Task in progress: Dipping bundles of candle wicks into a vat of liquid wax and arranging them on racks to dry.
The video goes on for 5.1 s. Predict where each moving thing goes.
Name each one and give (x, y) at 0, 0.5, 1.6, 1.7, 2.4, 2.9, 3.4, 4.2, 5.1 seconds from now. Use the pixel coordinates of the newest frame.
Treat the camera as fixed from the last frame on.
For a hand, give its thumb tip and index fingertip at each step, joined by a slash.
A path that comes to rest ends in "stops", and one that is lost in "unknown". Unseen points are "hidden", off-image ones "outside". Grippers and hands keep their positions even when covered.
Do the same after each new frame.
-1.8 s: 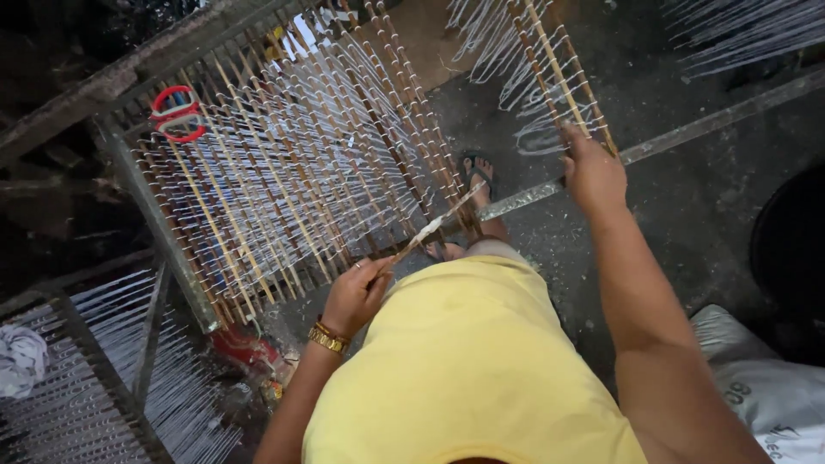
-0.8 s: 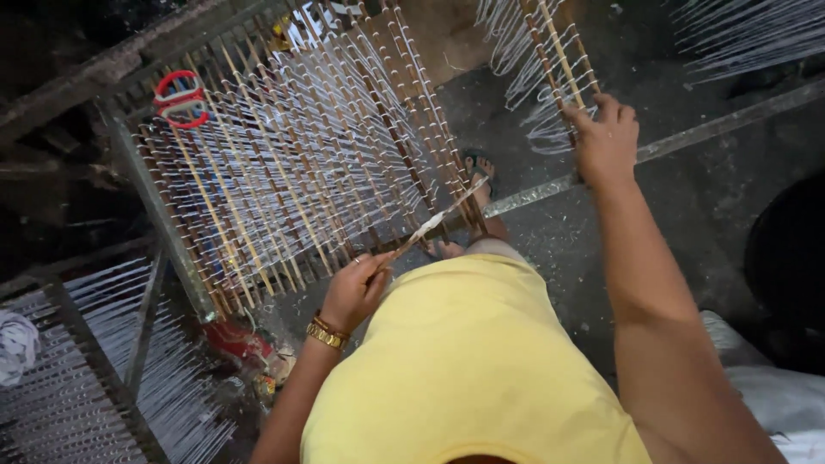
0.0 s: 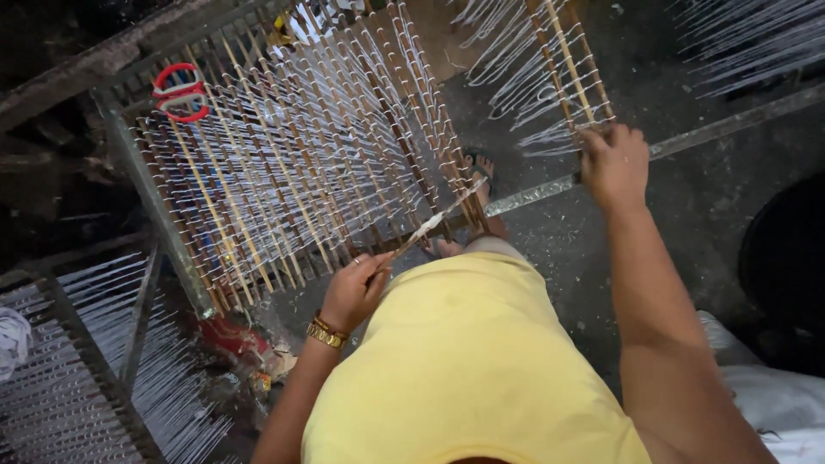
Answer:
bundle of three wooden rods with hanging white wicks: (562, 49) (564, 55) (558, 41) (558, 43) (545, 29) (550, 43) (551, 37) (551, 30) outside
thin wax-coated stick: (424, 228) (425, 229) (414, 229) (416, 229) (410, 231) (406, 231) (391, 230) (390, 231) (553, 131)
left hand: (386, 271)/(393, 254) (388, 272)/(395, 255) (380, 273)/(385, 256) (379, 272)/(386, 255) (376, 274)/(383, 260) (375, 270)/(381, 254) (365, 268)/(370, 253) (365, 275)/(368, 259) (598, 186)/(603, 168)
right hand: (583, 150)/(581, 135) (581, 165)/(574, 128) (579, 130)/(575, 100) (593, 128)/(581, 104) (598, 129)/(592, 116) (620, 132)/(607, 120) (605, 127)/(604, 117) (572, 113)/(570, 115) (701, 223)/(709, 226)

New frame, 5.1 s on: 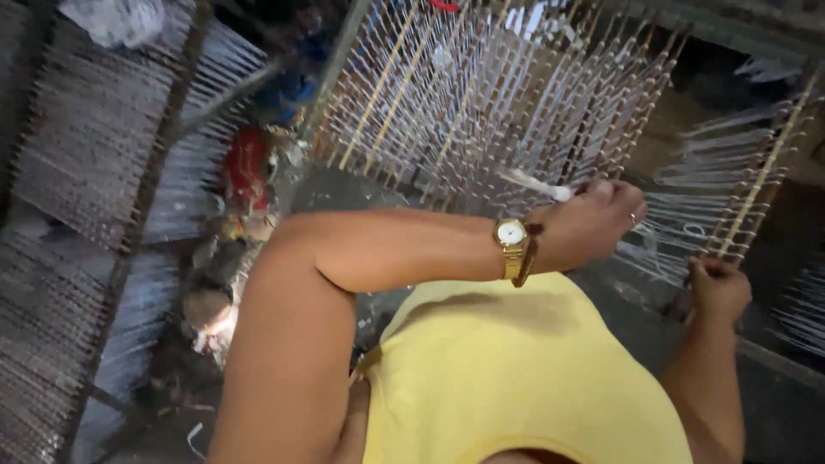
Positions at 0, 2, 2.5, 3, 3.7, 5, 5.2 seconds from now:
bundle of three wooden rods with hanging white wicks: (761, 174) hidden hidden outside outside outside outside
thin wax-coated stick: (557, 192) outside outside outside outside outside outside
left hand: (604, 226)/(603, 213) outside outside outside outside outside outside

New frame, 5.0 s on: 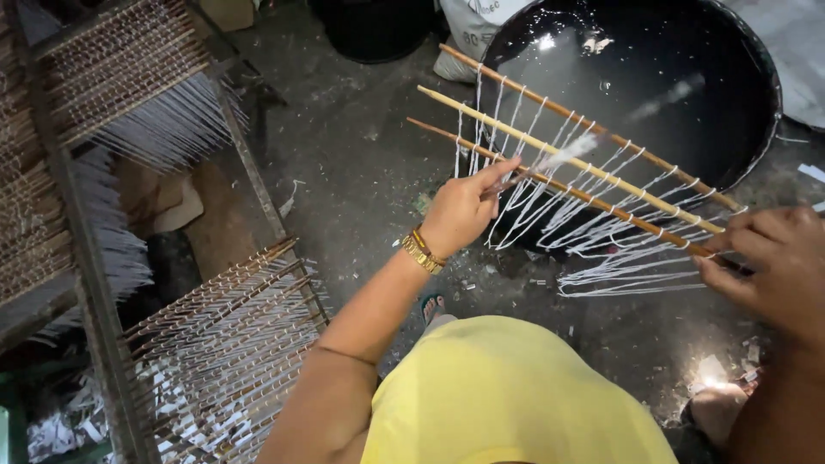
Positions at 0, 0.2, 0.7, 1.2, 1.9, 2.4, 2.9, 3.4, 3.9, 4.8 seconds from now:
bundle of three wooden rods with hanging white wicks: (586, 171) (591, 165) (582, 186) (585, 188) (574, 155) (620, 71) (580, 136) (566, 145) (572, 153) (576, 188)
thin wax-coated stick: (554, 159) (560, 143) (664, 143) (682, 168) (515, 207) (535, 254) (637, 189) (640, 159) (673, 205) (614, 129)
left hand: (489, 194)/(515, 158) (491, 185)/(518, 142) (563, 166)/(587, 135) (578, 183)/(614, 141) (559, 222)/(605, 207) (507, 276)/(529, 277) (550, 198)/(592, 163) (550, 181)/(584, 145) (570, 209)/(616, 170) (531, 155)/(564, 123)
right hand: (701, 256)/(708, 248) (702, 251)/(718, 249) (687, 261)/(702, 256) (662, 259)/(679, 255) (658, 231)/(672, 222) (736, 172)/(745, 176) (662, 222)/(677, 219) (655, 231)/(666, 231) (652, 241)/(672, 238) (653, 268)/(662, 261)

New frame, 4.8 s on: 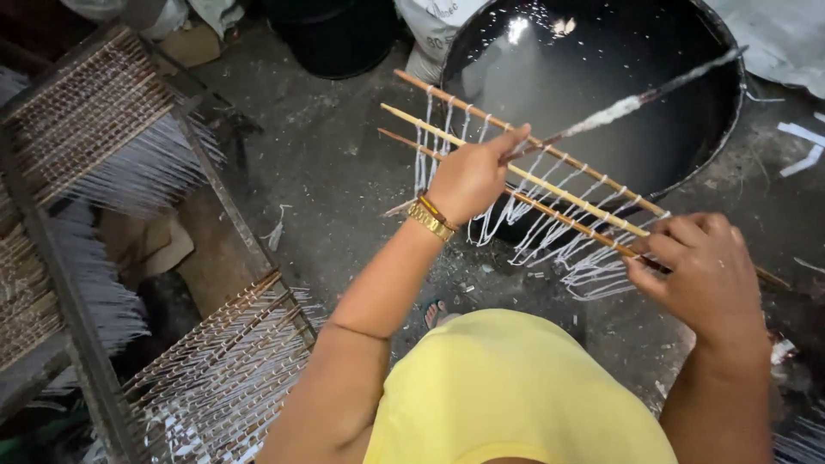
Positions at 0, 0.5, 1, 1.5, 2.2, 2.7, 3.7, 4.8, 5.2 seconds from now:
bundle of three wooden rods with hanging white wicks: (548, 189) (553, 185) (570, 168) (588, 153) (600, 132) (634, 116) outside (582, 91) (572, 86)
thin wax-coated stick: (574, 129) (493, 67) (527, 94) (502, 70) (601, 156) (640, 147) (435, 233) (442, 285) (465, 196)
left hand: (496, 165)/(525, 129) (438, 120)/(451, 82) (453, 147)/(488, 118) (448, 120)/(465, 84) (517, 159)/(562, 128) (542, 145)/(601, 108) (433, 271)/(433, 256) (451, 321)/(448, 317) (461, 235)/(460, 227)
right hand: (634, 262)/(641, 254) (654, 266)/(654, 259) (675, 259)/(686, 253) (700, 255)/(707, 241) (694, 245)/(711, 245) (731, 223)/(753, 226) (744, 39)/(783, 31) (676, 124)/(680, 113) (676, 119)/(678, 108)

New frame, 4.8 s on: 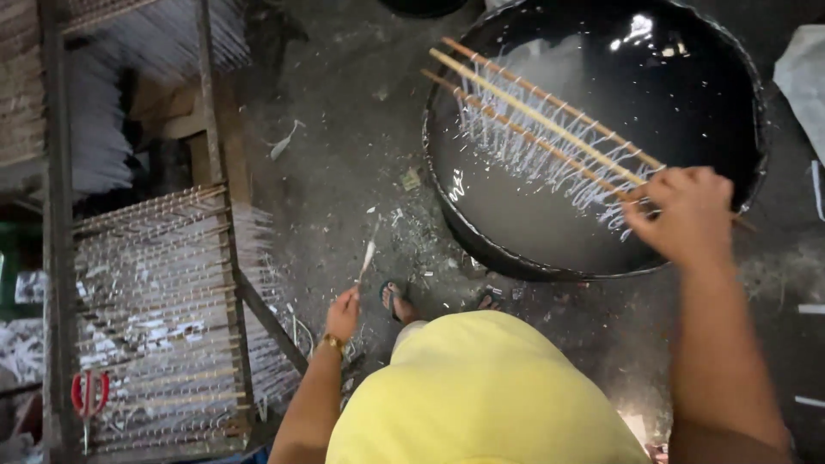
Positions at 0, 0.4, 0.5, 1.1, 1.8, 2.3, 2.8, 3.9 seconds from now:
bundle of three wooden rods with hanging white wicks: (554, 131) (552, 121) (548, 126) (551, 135) (548, 134) (542, 135) (543, 135) (571, 122)
thin wax-coated stick: (367, 258) (399, 186) (403, 158) (413, 135) (424, 145) (514, 195) (534, 196) (408, 184)
left hand: (356, 293)/(360, 288) (375, 221)/(385, 214) (381, 191)/(388, 184) (401, 156)/(402, 162) (410, 162)/(415, 163) (494, 206)/(497, 202) (521, 205)/(517, 199) (384, 219)/(397, 212)
right hand: (626, 207)/(638, 198) (633, 202)/(642, 191) (631, 204)/(639, 195) (629, 209)/(634, 201) (619, 205)/(628, 197) (606, 211)/(615, 203) (598, 214)/(613, 208) (633, 191)/(645, 186)

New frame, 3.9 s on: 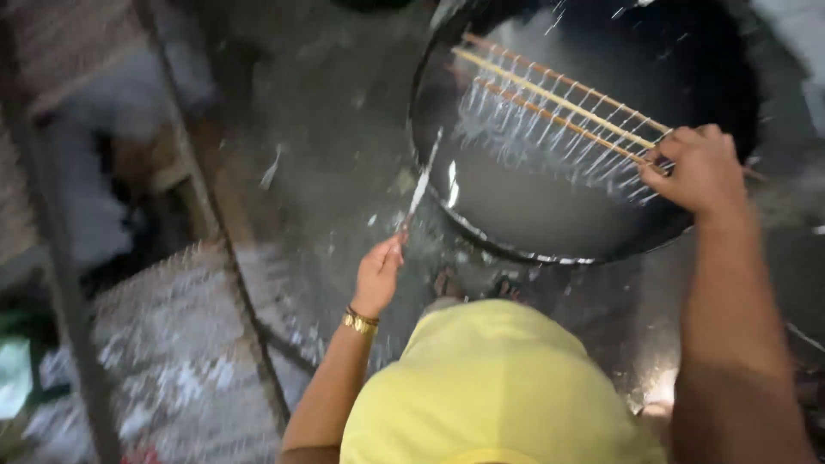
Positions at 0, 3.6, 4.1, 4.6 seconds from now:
bundle of three wooden rods with hanging white wicks: (567, 108) hidden hidden outside
thin wax-coated stick: (414, 206) (646, 148) (592, 184) (610, 109)
left hand: (397, 247)/(408, 235) (574, 191)/(604, 153) (556, 200)/(561, 198) (549, 149)/(564, 125)

